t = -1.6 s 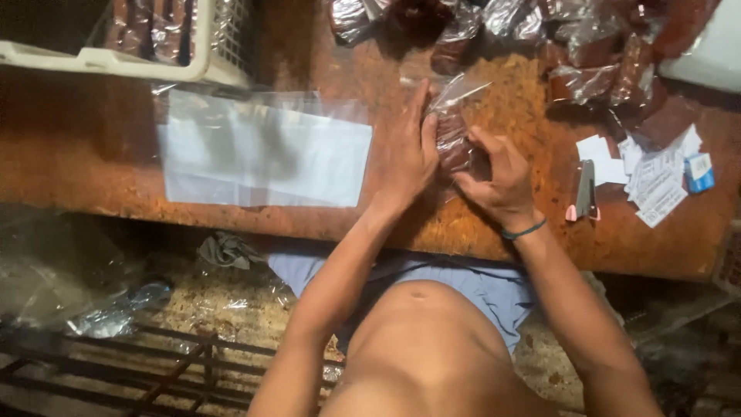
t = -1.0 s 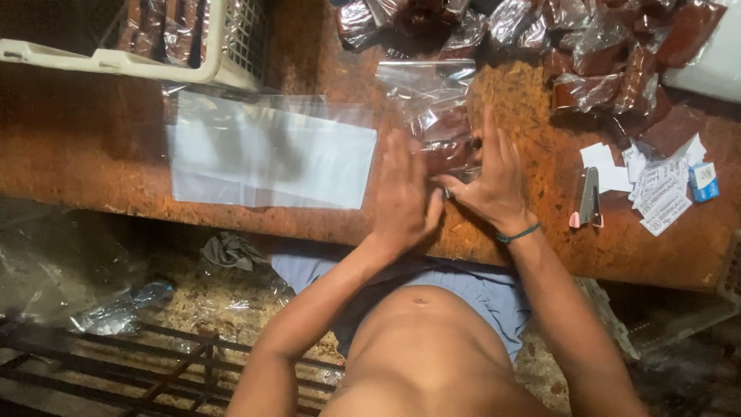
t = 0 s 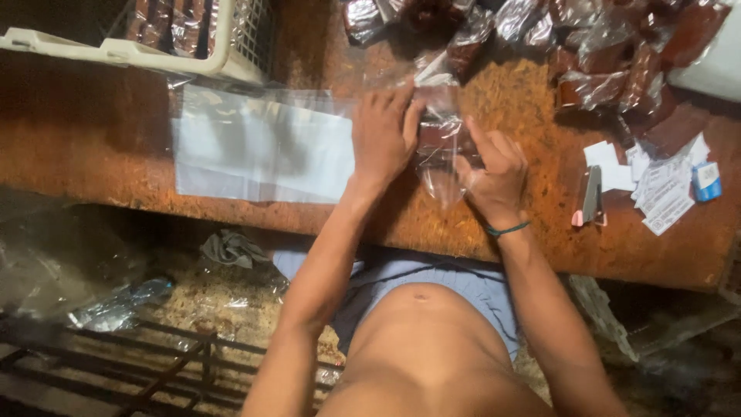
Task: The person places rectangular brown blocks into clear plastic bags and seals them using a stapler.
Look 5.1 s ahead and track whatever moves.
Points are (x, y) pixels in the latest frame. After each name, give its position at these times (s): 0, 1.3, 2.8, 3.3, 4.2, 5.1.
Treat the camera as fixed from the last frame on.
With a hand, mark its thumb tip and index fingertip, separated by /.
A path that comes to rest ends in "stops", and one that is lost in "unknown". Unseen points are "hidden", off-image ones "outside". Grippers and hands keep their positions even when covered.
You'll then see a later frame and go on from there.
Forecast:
clear plastic bag of brown blocks: (440, 130) (433, 110) (433, 110) (433, 110) (431, 119) (427, 121)
wrapped brown block: hidden (475, 152) (454, 184) (483, 176) (475, 219) (458, 165)
wrapped brown block: hidden hidden (515, 191) (491, 192) (481, 230) hidden
left hand: (425, 113)/(417, 96) (464, 159)/(465, 142) (442, 178)/(461, 159) (471, 201)/(483, 167) (448, 186)/(449, 172) (429, 193)/(423, 182)
right hand: (454, 156)/(468, 122) (489, 172)/(496, 121) (512, 196)/(545, 172) (493, 200)/(519, 164) (487, 212)/(476, 186) (456, 186)/(455, 161)

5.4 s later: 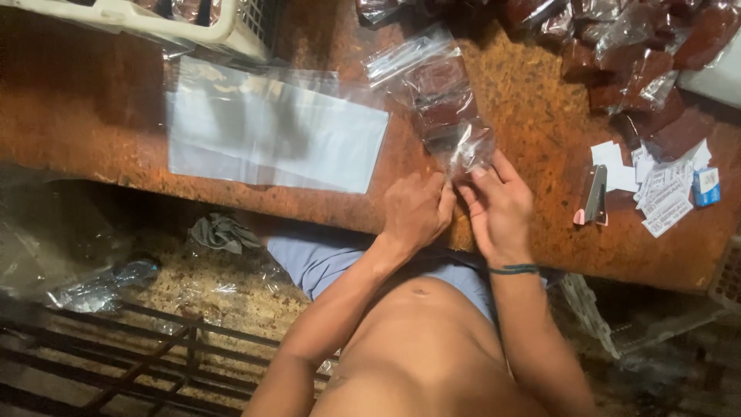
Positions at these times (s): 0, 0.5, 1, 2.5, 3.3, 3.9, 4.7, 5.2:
clear plastic bag of brown blocks: (441, 104) (435, 110) (434, 106) (444, 71) (444, 71) (445, 77) (439, 87) (445, 95)
wrapped brown block: (469, 151) (447, 148) (448, 137) hidden (449, 106) stops
wrapped brown block: hidden hidden hidden (584, 72) (465, 176) (526, 160) (449, 218) (462, 202)
left hand: (449, 183)/(438, 193) (432, 190)/(422, 195) (413, 96)/(398, 86) (526, 160)/(495, 88) (442, 159)/(475, 173) (452, 167)/(446, 154) (437, 158)/(433, 137) (436, 169)/(429, 129)
right hand: (471, 170)/(483, 143) (471, 179)/(477, 150) (442, 160)/(466, 120) (560, 71)/(587, 49) (516, 182)/(502, 136) (522, 180)/(519, 140) (460, 209)/(444, 184) (474, 195)/(467, 168)

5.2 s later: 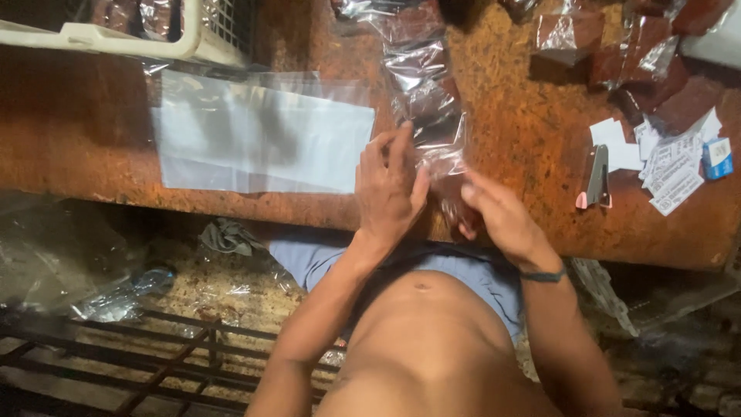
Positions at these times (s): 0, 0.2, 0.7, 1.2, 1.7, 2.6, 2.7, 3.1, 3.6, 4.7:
clear plastic bag of brown blocks: (423, 90) (422, 94) (422, 90) (424, 89) (421, 91) (412, 79) (418, 83) (419, 84) (422, 87) (413, 90)
wrapped brown block: (431, 102) (431, 102) (431, 102) (431, 102) (430, 109) (414, 84) stops
wrapped brown block: (454, 197) (444, 170) (451, 149) (444, 141) (443, 144) (423, 120) stops
white printed paper label: (676, 192) (676, 192) (676, 192) (676, 192) (676, 192) (676, 192) (676, 190) (673, 184) (684, 155) (456, 191)
left hand: (424, 166)/(411, 126) (414, 170)/(402, 148) (421, 170)/(412, 180) (432, 191)/(422, 197) (433, 172)/(398, 134) (420, 166)/(443, 139) (420, 171)/(447, 149) (439, 181)/(452, 162) (461, 203)/(461, 194) (441, 194)/(439, 178)
right hand: (466, 189)/(457, 161) (461, 169)/(462, 144) (466, 164)/(459, 139) (437, 181)/(439, 183) (446, 164)/(479, 79) (530, 165)/(523, 143) (630, 161)/(635, 149) (652, 196)/(708, 180) (691, 168)/(703, 172) (467, 193)/(468, 192)

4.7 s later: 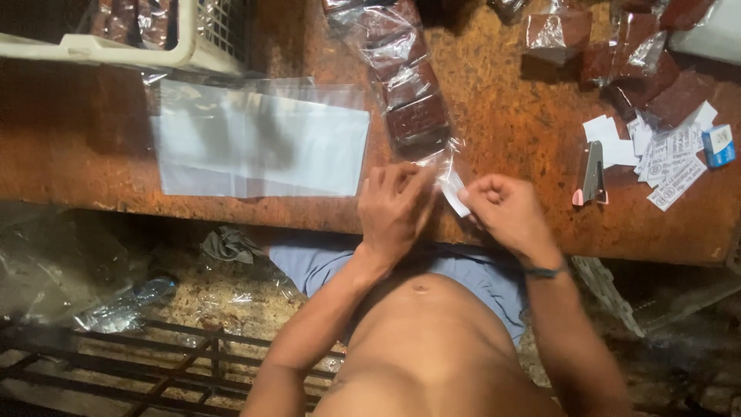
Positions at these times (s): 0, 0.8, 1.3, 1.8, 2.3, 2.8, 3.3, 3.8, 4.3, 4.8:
clear plastic bag of brown blocks: (406, 90) (419, 118) (424, 109) (418, 92) (413, 87) (406, 82) (406, 82) (406, 82) (406, 82) (418, 90)
wrapped brown block: (418, 122) (436, 163) (445, 155) (432, 127) (420, 116) stops
white printed paper label: (453, 190) (437, 132) (429, 115) (424, 90) (411, 81) stops
wrapped brown block: (556, 32) (556, 32) (556, 32) (556, 32) (553, 32) (405, 143) (434, 160) (481, 192) (481, 183) (496, 228)
wrapped brown block: hidden hidden hidden hidden hidden hidden (443, 172) (500, 190) (493, 188) hidden
left hand: (438, 192)/(435, 177) (394, 93)/(375, 53) (422, 104)/(396, 60) (444, 195)/(452, 173) (457, 166)/(441, 140) (413, 142)/(419, 117) (417, 131)/(447, 102) (461, 162)/(475, 186) (477, 195)/(452, 163) (431, 193)/(439, 165)
right hand: (464, 192)/(465, 191) (444, 151)/(461, 129) (438, 187)/(460, 124) (435, 147)/(456, 125) (537, 59)/(564, 13) outside (454, 181)/(455, 138) (503, 205)/(518, 154) (498, 201)/(521, 153) (487, 226)/(472, 198)

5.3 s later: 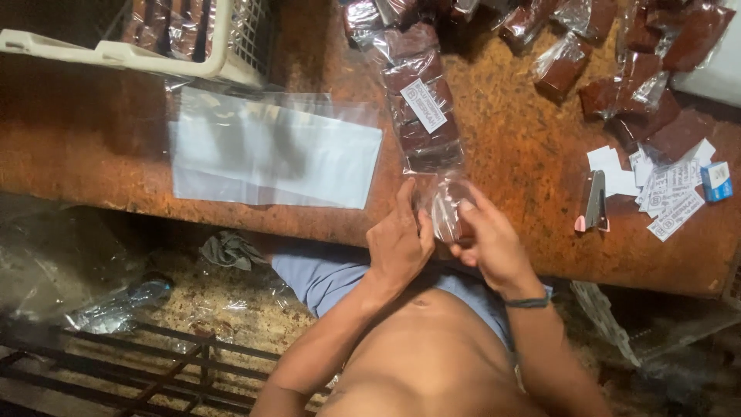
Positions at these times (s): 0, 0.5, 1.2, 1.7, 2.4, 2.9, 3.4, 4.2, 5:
clear plastic bag of brown blocks: (424, 122) (425, 121) (425, 123) (428, 114) (429, 116) (414, 111) (463, 132) (516, 172) (472, 180)
wrapped brown block: (454, 212) (460, 188) (442, 180) (447, 174) (445, 154) (433, 162) hidden hidden hidden
left hand: (421, 213)/(409, 177) (440, 214)/(428, 225) (435, 229)/(424, 237) (455, 201)/(463, 188) (433, 221)/(429, 180) (446, 205)/(457, 190) (477, 171)/(472, 106) (495, 212)/(472, 150) (490, 194)/(485, 147)
right hand: (463, 206)/(457, 180) (456, 210)/(477, 173) (461, 212)/(469, 202) (456, 182)/(467, 148) (466, 171)/(470, 144) (449, 176)/(446, 146) (524, 116)/(513, 102) (561, 220)/(604, 170) (501, 202)/(498, 177)

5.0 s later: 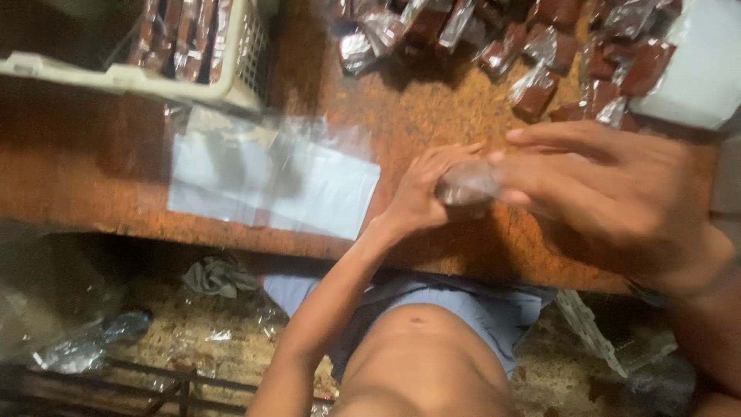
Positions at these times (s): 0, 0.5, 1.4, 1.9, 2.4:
clear plastic bag of brown blocks: (469, 183) (494, 184) (487, 179) (512, 176) (516, 199)
left hand: (482, 201)/(476, 157) (485, 209)/(491, 161) (503, 202)/(514, 156) (503, 180)/(504, 179) (515, 196)/(523, 178)
right hand: (503, 192)/(498, 173) (540, 232)/(505, 175) (508, 180)/(533, 167) (541, 190)/(584, 214) (537, 200)/(550, 173)

